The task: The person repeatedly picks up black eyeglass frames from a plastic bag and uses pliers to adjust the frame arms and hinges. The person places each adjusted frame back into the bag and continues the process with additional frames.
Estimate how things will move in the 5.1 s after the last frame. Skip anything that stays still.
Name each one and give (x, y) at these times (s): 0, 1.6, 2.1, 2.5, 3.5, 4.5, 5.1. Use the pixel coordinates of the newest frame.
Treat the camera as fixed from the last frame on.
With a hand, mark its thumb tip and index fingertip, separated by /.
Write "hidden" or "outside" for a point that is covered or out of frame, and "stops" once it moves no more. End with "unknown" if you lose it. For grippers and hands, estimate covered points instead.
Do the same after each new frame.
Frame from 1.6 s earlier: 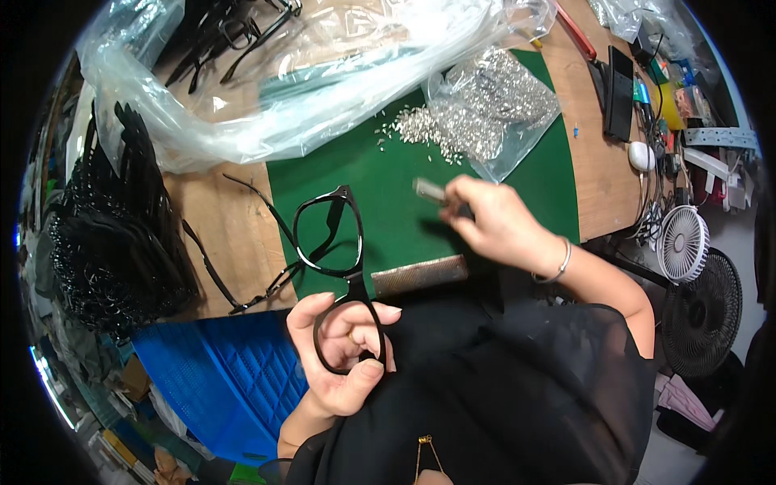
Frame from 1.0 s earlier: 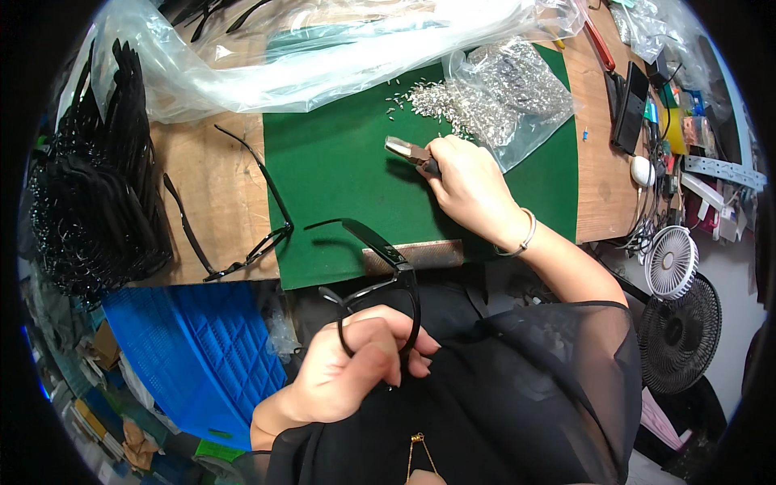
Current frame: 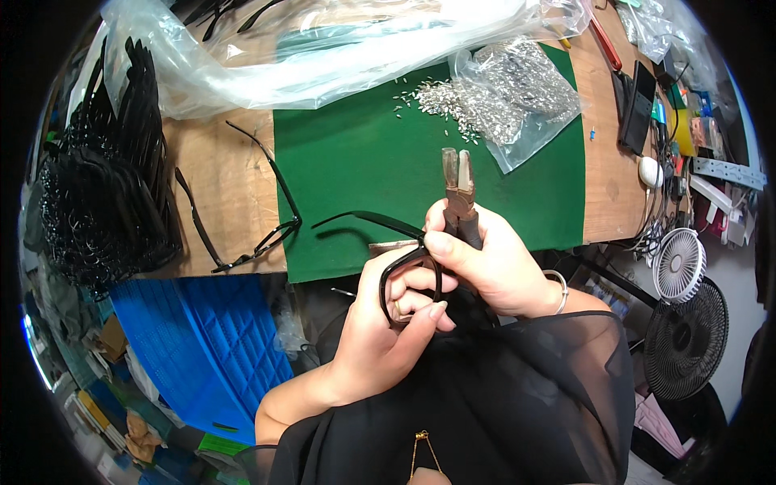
metal pliers: (460, 204) (461, 219) (458, 159) (460, 187) (471, 217) (452, 288) (437, 289)
black eyeglass frame: (409, 289) (408, 294) (422, 217) (386, 273) (412, 275) (385, 322) (392, 320)
left hand: (436, 308)/(417, 245) (435, 317)/(425, 257) (440, 238)/(425, 195) (416, 295)/(402, 243) (441, 290)/(416, 235) (409, 347)/(407, 297) (407, 333)/(411, 299)
right hand: (428, 235)/(430, 240) (429, 254)/(435, 252) (439, 176)/(444, 172) (470, 197)/(467, 157) (436, 234)/(441, 230) (447, 308)/(447, 285) (435, 296)/(446, 276)

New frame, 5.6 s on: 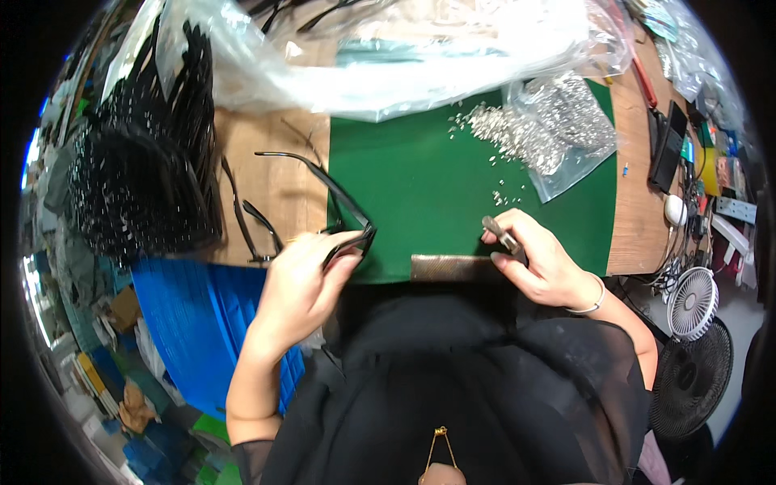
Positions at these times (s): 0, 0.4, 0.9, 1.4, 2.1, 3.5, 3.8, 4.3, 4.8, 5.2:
metal pliers: (507, 241) (510, 253) (504, 262) (501, 247) (509, 216) (539, 254) (522, 260) (492, 314) (505, 272) (504, 221)
black eyeglass frame: (346, 246) (318, 213) (309, 225) stops
black eyeglass frame: hidden outside outside outside (451, 215) (508, 219) (502, 226) (500, 232) (513, 221) (492, 262)
left hand: (351, 264)/(353, 227) (344, 218)/(333, 167) outside outside (398, 233)/(390, 217) (488, 297)/(459, 215) (488, 312)/(443, 206) (468, 322)/(430, 211) (463, 307)/(424, 201) (457, 331)/(437, 249)
right hand: (493, 262)/(493, 239) (493, 260)/(495, 243) (490, 266)/(487, 251) (517, 255)/(511, 226) (517, 227)/(521, 216) (502, 284)/(502, 278) (490, 309)/(492, 298) (492, 336)/(504, 317) (501, 299)/(511, 279) (512, 234)/(518, 221)

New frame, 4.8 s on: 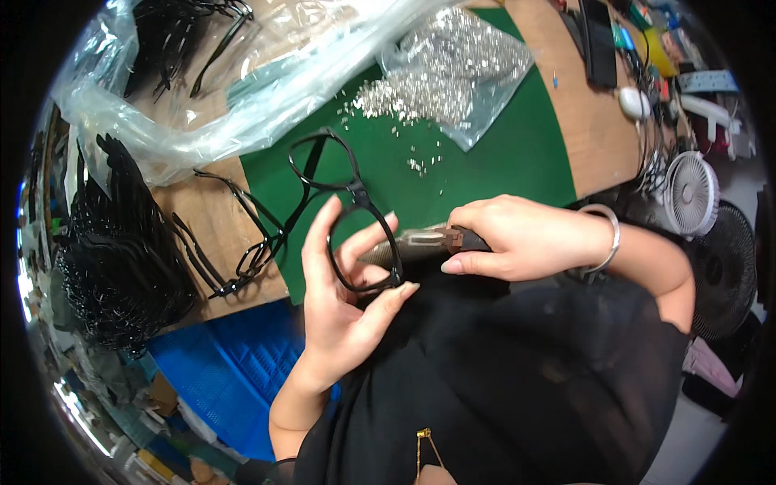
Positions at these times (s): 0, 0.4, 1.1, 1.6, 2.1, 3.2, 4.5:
metal pliers: (451, 239) (444, 186) (450, 222) (438, 214) (431, 292) (424, 199) (446, 212)
black eyeglass frame: (358, 193) (386, 249) (406, 286) (403, 292) (405, 332) (274, 240) hidden
left hand: (408, 290)/(329, 199) (415, 315)/(359, 240) (429, 296)/(396, 252) (420, 319)/(400, 260) (413, 348)/(403, 310) (280, 242)/(262, 200) (223, 25)/(207, 27)
right hand: (452, 269)/(464, 244) (458, 195)/(458, 180) (406, 249)/(410, 243) (408, 265)/(410, 247) (436, 294)/(426, 277) (415, 224)/(420, 202) (428, 222)/(426, 206)

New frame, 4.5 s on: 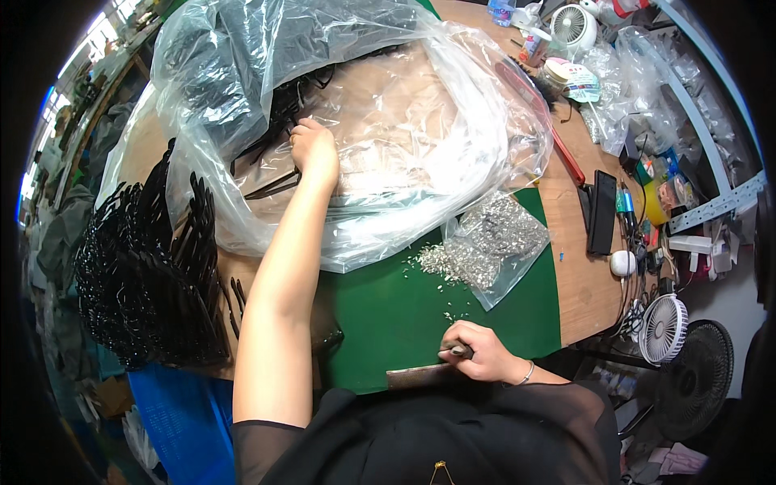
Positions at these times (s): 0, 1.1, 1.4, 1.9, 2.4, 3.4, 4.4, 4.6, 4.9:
metal pliers: (460, 350) (449, 322) (473, 317) (458, 317) (491, 357) (455, 388) (459, 309) (455, 305) (445, 309)
black eyeglass frame: (295, 121) (351, 368) (391, 400) (435, 340) (440, 329) (433, 338) (421, 373) (425, 374) (427, 394)
left hand: (313, 132)/(298, 124) (304, 333)/(324, 307) (313, 422)/(310, 407) (440, 398)/(388, 331) (451, 377)/(417, 328) (438, 396)/(398, 328) (421, 441)/(366, 358) (401, 428)/(409, 403) (429, 421)/(429, 410)
right hand: (444, 356)/(446, 345) (464, 329)/(460, 302) (478, 332)/(481, 314) (462, 327)/(470, 318) (458, 372)/(466, 368) (458, 404)/(464, 386) (465, 319)/(468, 311) (462, 317)/(463, 306) (459, 315)/(463, 308)

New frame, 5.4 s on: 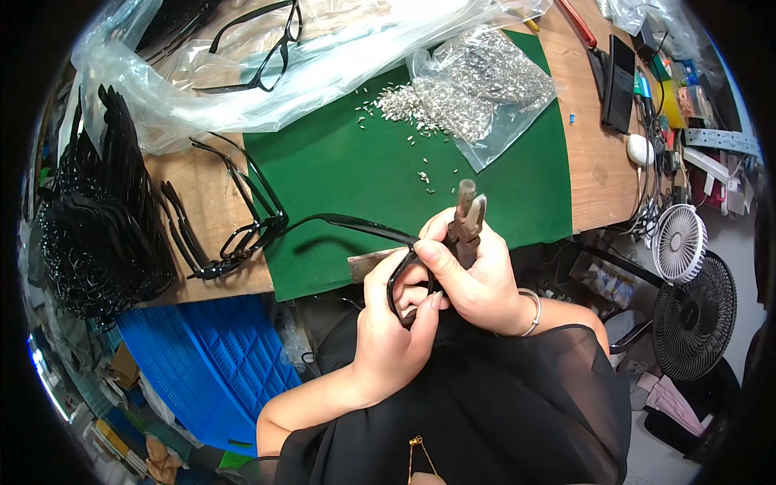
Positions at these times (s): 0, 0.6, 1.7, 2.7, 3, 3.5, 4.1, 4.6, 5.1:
metal pliers: (466, 228) (463, 278) (430, 259) (460, 239) (471, 171) (459, 156) (502, 236) (470, 218) (468, 228)
black eyeglass frame: (410, 285) (368, 333) (310, 281) (254, 240) stops
black eyeglass frame: (285, 42) (285, 42) (285, 42) (202, 60) (206, 243) (363, 206) (399, 171) (394, 173) (379, 175)
left hand: (437, 297)/(406, 247) (398, 356)/(391, 293) (335, 286)/(331, 254) (181, 17)/outside (183, 228)/(190, 178) (389, 300)/(338, 243) (444, 276)/(377, 183) (438, 271)/(369, 188) (433, 277)/(352, 194)
right hand: (420, 244)/(426, 237) (439, 295)/(442, 271) (424, 284)/(428, 258) (460, 252)/(464, 237) (472, 189)/(475, 181) (461, 175)/(470, 168) (460, 258)/(465, 251) (435, 263)/(439, 254) (429, 268)/(433, 261)

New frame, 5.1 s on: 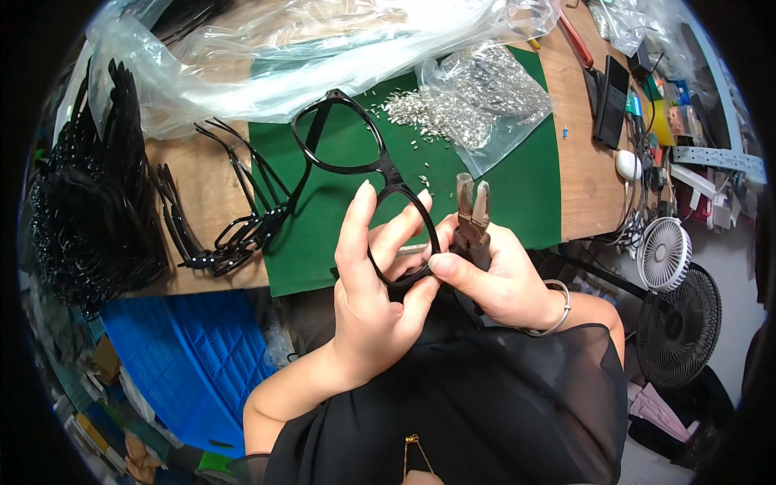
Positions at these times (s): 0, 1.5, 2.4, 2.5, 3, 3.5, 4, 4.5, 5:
metal pliers: (472, 227) (431, 236) (432, 203) (444, 186) (427, 198) (450, 222) (439, 296) (425, 307) (443, 267)
black eyeglass frame: (389, 172) (357, 240) (387, 284) (383, 285) (385, 281) (402, 288) (366, 335) (392, 343) (353, 324)
left hand: (435, 273)/(367, 186) (371, 337)/(302, 238) (403, 308)/(389, 256) (400, 311)/(384, 258) (407, 305)/(391, 255) (419, 310)/(402, 256) (390, 355)/(388, 305) (390, 347)/(398, 324) (371, 327)/(374, 292)
right hand: (434, 262)/(436, 257) (440, 246)/(443, 197) (443, 218)/(442, 200) (448, 207)/(451, 191) (436, 213)/(441, 197) (413, 248)/(421, 244) (435, 308)/(435, 287) (422, 304)/(429, 286) (432, 291)/(438, 263)

